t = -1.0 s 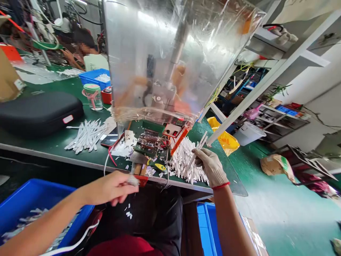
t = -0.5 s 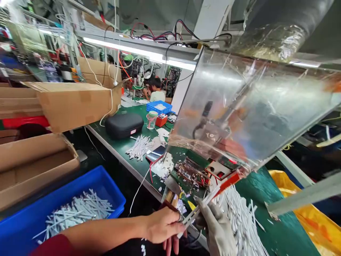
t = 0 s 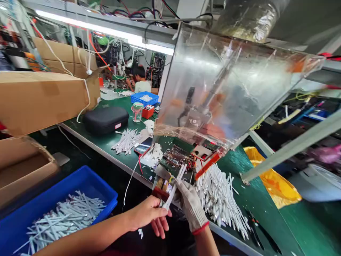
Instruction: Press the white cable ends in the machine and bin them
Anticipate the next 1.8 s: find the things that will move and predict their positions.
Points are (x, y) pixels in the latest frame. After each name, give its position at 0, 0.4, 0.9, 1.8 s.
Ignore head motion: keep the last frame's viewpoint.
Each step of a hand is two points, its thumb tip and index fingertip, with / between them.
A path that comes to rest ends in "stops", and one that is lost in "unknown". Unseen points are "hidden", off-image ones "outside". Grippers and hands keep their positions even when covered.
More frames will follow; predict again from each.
pair of short white cables: (175, 187) (170, 181) stops
left hand: (171, 210)/(170, 215) (169, 199)/(168, 209) (170, 197)/(168, 213) (172, 190)/(173, 213)
right hand: (177, 180)/(176, 189) (171, 173)/(168, 178) (173, 169)/(170, 174) (175, 164)/(173, 168)

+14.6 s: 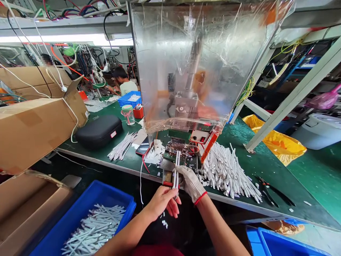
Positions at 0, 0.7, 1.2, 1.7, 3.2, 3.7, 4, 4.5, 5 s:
pair of short white cables: hidden hidden hidden hidden hidden hidden (256, 148) (195, 177) (184, 171)
right hand: (175, 166)/(176, 170) (175, 160)/(174, 164) (175, 156)/(174, 160) (175, 156)/(174, 160) (239, 169)/(239, 174) unknown

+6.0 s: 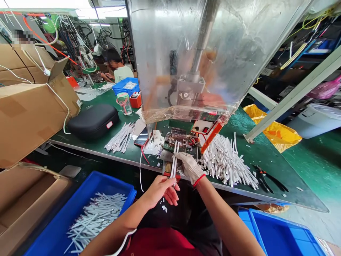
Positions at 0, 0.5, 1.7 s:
right hand: (174, 154)/(174, 157) (173, 154)/(174, 157) (174, 147)/(172, 151)

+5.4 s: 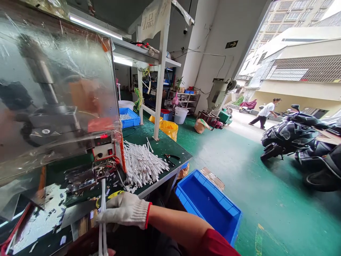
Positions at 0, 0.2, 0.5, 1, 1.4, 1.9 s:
pair of short white cables: (103, 217) (97, 223) (79, 227) (80, 214) (79, 217) (81, 217)
right hand: (93, 220)/(99, 222) (87, 218)/(94, 225) (69, 217)/(80, 221) (75, 207)/(86, 212) (74, 206)/(85, 211) (77, 202)/(83, 209)

